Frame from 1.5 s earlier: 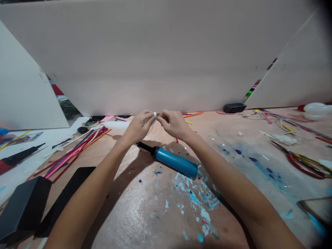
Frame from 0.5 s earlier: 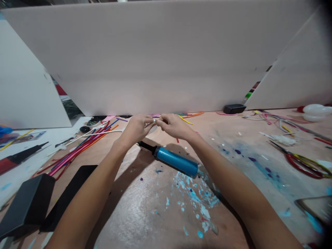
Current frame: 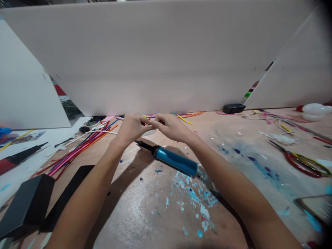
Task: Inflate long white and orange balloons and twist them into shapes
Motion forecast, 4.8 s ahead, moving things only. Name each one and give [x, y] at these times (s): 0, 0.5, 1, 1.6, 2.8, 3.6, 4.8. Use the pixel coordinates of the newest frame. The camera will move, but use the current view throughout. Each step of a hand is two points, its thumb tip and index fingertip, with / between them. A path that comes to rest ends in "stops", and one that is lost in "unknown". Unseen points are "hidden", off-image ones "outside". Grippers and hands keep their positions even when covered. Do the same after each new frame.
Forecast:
long white balloon: [112, 132] [145, 124] [138, 122] [124, 134] [121, 137] [112, 150] [118, 160]
left hand: [157, 125]/[153, 125] [146, 118]/[147, 119] [140, 112]/[141, 112] [158, 135]/[159, 136] [161, 128]/[165, 128] [160, 128]/[165, 127] [144, 127]/[144, 129]
right hand: [152, 121]/[160, 128] [143, 157]/[149, 162] unknown

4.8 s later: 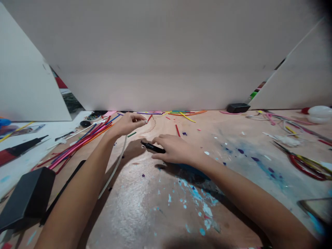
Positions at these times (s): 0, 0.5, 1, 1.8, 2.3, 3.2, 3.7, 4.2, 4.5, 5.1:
long white balloon: [120, 156] [121, 164] [127, 151] [134, 132] [128, 125] [166, 151] [157, 149] [149, 131] [153, 136] [158, 138]
blue and black balloon pump: [158, 149] [158, 149] [158, 149] [182, 149] [177, 150] [197, 142] [179, 137] [170, 114] [177, 117] [177, 123]
phone in beige case: [318, 212] [318, 212] [318, 212] [318, 212] hidden hidden hidden hidden [147, 213] [124, 226]
left hand: [148, 123]/[147, 125] [147, 139]/[145, 141] [147, 134]/[145, 136] [160, 96]/[159, 99] [146, 83]/[147, 85] [211, 131]/[203, 134] [180, 122]/[177, 125] [168, 94]/[167, 96] [179, 95]/[179, 98] [181, 106]/[181, 110]

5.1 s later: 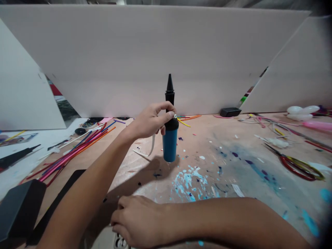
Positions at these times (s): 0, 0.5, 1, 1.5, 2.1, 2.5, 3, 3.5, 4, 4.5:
long white balloon: [153, 145] [151, 145] [147, 143] [154, 147] [137, 142] [145, 147] [138, 159] [116, 173] [156, 160] [159, 154]
blue and black balloon pump: [170, 130] [170, 130] [167, 133] [175, 140] [178, 143] [177, 143] [183, 147] [176, 145] [162, 148] [155, 143]
phone in beige case: [119, 241] [107, 234] outside outside outside outside outside outside outside outside
left hand: [174, 114]/[174, 117] [174, 114]/[174, 118] [171, 125]/[172, 130] [180, 127]/[177, 131] [167, 106]/[166, 110] [171, 110]/[170, 116] [171, 106]/[166, 112] unknown
right hand: [114, 232]/[116, 226] outside/[101, 241] [116, 202]/[114, 195] [169, 99]/[167, 108] [175, 105]/[168, 114] [177, 109]/[170, 115] [178, 116]/[172, 120] [167, 120]/[163, 116] [155, 144]/[171, 143] outside

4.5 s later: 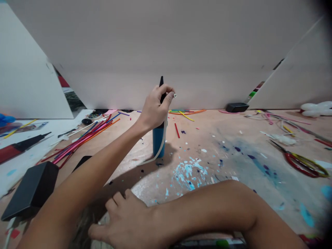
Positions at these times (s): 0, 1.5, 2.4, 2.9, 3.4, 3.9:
long white balloon: [162, 143] hidden [151, 134] [148, 132] stops
blue and black balloon pump: [159, 133] hidden [156, 125] [160, 125] [158, 126] [157, 128]
phone in beige case: [101, 228] [114, 206] stops
right hand: outside/[93, 233] [166, 85]/[158, 79] [161, 90]/[157, 95] [161, 92]/[153, 99] [156, 95]/[150, 104] [156, 98]/[149, 110]

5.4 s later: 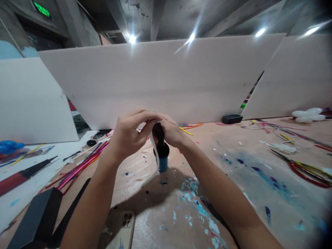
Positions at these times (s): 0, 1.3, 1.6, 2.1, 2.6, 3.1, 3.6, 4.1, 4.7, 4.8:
long white balloon: [154, 144] [155, 150] [152, 134] [160, 132] [156, 134] [157, 136] [160, 139] [163, 121] [158, 141] [158, 140]
blue and black balloon pump: [162, 150] [164, 148] [169, 145] [167, 146] [164, 147] [165, 150] stops
left hand: [155, 121]/[164, 120] [154, 120]/[157, 108] [144, 117]/[143, 116] [160, 118]/[163, 112] [157, 117]/[157, 116] [156, 121]/[159, 121] [157, 124]/[160, 123] [156, 124]/[160, 123] [158, 123]/[161, 122] [161, 124]/[161, 120]
right hand: [150, 114]/[152, 127] [161, 118]/[162, 117] [163, 112]/[168, 114] [160, 116]/[165, 115] [161, 117]/[161, 116] [165, 121]/[163, 120] [168, 124]/[165, 122] [170, 125]/[167, 126] stops

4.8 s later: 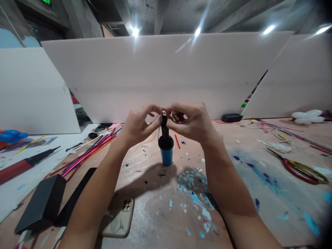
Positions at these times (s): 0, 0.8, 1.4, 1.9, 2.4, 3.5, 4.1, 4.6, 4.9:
long white balloon: [159, 133] [150, 139] [152, 105] [145, 126] [143, 120] [139, 128] [140, 127] [140, 127] [142, 122]
blue and black balloon pump: [166, 142] [158, 144] [154, 142] [151, 141] [152, 141] [151, 144] stops
left hand: [162, 117]/[162, 114] [153, 104]/[156, 99] [148, 103]/[154, 97] [145, 102]/[151, 97] [139, 98]/[143, 92] [140, 104]/[141, 97] [137, 104]/[141, 100] [133, 102]/[141, 99] [137, 103]/[143, 102]
right hand: [169, 120]/[168, 119] [162, 126]/[160, 125] [153, 117]/[150, 116] [146, 120]/[148, 119] [147, 120]/[145, 117] [147, 122]/[150, 118] [146, 124]/[148, 119] [145, 124]/[147, 119] [145, 124]/[146, 116]

